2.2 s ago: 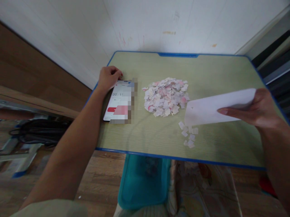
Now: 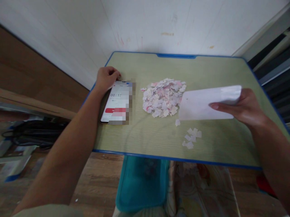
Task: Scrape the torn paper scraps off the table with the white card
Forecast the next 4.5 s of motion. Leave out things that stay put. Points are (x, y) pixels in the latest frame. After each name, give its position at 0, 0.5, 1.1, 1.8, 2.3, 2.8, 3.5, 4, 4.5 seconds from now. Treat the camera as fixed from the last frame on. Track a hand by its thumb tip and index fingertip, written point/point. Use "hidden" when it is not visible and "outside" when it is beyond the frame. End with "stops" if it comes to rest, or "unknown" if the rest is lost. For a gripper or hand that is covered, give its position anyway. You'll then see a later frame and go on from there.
white plastic card: (208, 104) (212, 107) (223, 104) (209, 113) (199, 124) (204, 110) (198, 148) (212, 122) (203, 146)
small bunch of torn paper scraps: (191, 138) (191, 138) (191, 138) (192, 140) (195, 148) (200, 153) (208, 157) (207, 157) (211, 162)
right hand: (207, 108)/(212, 103) (210, 109)/(220, 106) (220, 109)/(227, 101) (211, 114)/(210, 108) (207, 128)/(202, 122) (208, 113)/(203, 106) (214, 149)/(208, 144) (218, 122)/(215, 119) (219, 146)/(211, 142)

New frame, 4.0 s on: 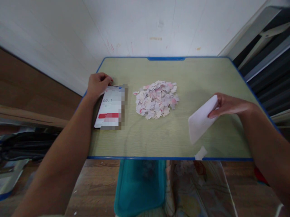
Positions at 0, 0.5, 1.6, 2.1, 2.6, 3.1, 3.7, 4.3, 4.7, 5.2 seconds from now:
white plastic card: (203, 119) (195, 144) (202, 152) (192, 103) (183, 106) (181, 108) (169, 121) (215, 130) (182, 133) (153, 135)
right hand: (208, 120)/(205, 117) (209, 142)/(202, 139) (207, 146)/(205, 143) (194, 104)/(191, 101) (184, 108)/(184, 105) (182, 108)/(183, 104) (171, 123)/(172, 122) (212, 132)/(218, 133) (180, 136)/(182, 139) (154, 140)/(159, 143)

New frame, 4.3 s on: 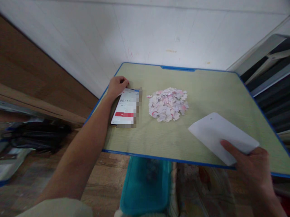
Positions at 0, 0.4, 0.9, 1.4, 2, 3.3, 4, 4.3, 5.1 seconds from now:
white plastic card: (222, 138) (191, 137) (164, 137) (160, 141) (163, 141) (202, 107) (201, 105) (199, 110) (195, 114)
white torn paper scrap: hidden hidden hidden hidden hidden (182, 133) (186, 139) stops
right hand: (220, 140)/(225, 141) (190, 140)/(191, 143) (165, 141)/(169, 145) (163, 145)/(164, 147) (166, 146)/(166, 143) (203, 105)/(203, 103) (202, 103)/(202, 101) (201, 108)/(200, 105) (196, 114)/(195, 110)

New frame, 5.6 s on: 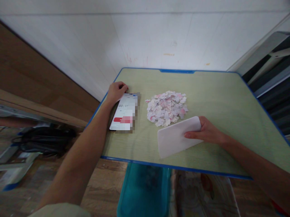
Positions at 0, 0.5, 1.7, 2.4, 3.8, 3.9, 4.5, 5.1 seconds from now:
white plastic card: (179, 137) (177, 141) (206, 147) (202, 106) (204, 140) (204, 140) (211, 112) (205, 115)
right hand: (182, 138)/(182, 135) (180, 143)/(181, 141) (210, 141)/(210, 136) (201, 104)/(203, 102) (207, 135)/(206, 130) (207, 136)/(207, 132) (211, 110)/(210, 108) (204, 113)/(204, 111)

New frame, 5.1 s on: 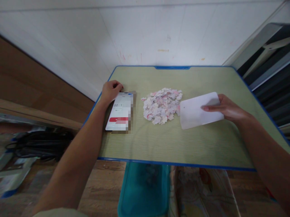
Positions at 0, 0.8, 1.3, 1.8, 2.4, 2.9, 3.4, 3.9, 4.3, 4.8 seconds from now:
white plastic card: (201, 110) (173, 133) (172, 133) (171, 141) (204, 107) (203, 104) (204, 104) (202, 112) (192, 121) (180, 130)
right hand: (200, 109)/(201, 106) (174, 134)/(178, 133) (173, 133)/(176, 132) (174, 141)/(175, 137) (204, 105)/(207, 100) (204, 103)/(206, 99) (205, 102)/(207, 99) (202, 110)/(203, 108) (194, 120)/(193, 117) (182, 132)/(181, 131)

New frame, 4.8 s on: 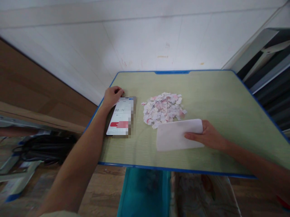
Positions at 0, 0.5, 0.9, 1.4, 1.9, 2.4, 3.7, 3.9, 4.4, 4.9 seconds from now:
white plastic card: (180, 135) (177, 151) (200, 109) (196, 111) (198, 113) (200, 111) (180, 135) (179, 139) (180, 142) (204, 112)
right hand: (182, 137)/(181, 136) (180, 153)/(188, 152) (200, 107)/(201, 104) (198, 112)/(198, 107) (198, 112)/(199, 109) (201, 111)/(202, 107) (183, 135)/(181, 133) (180, 140)/(183, 141) (182, 144)/(184, 144) (204, 110)/(205, 107)

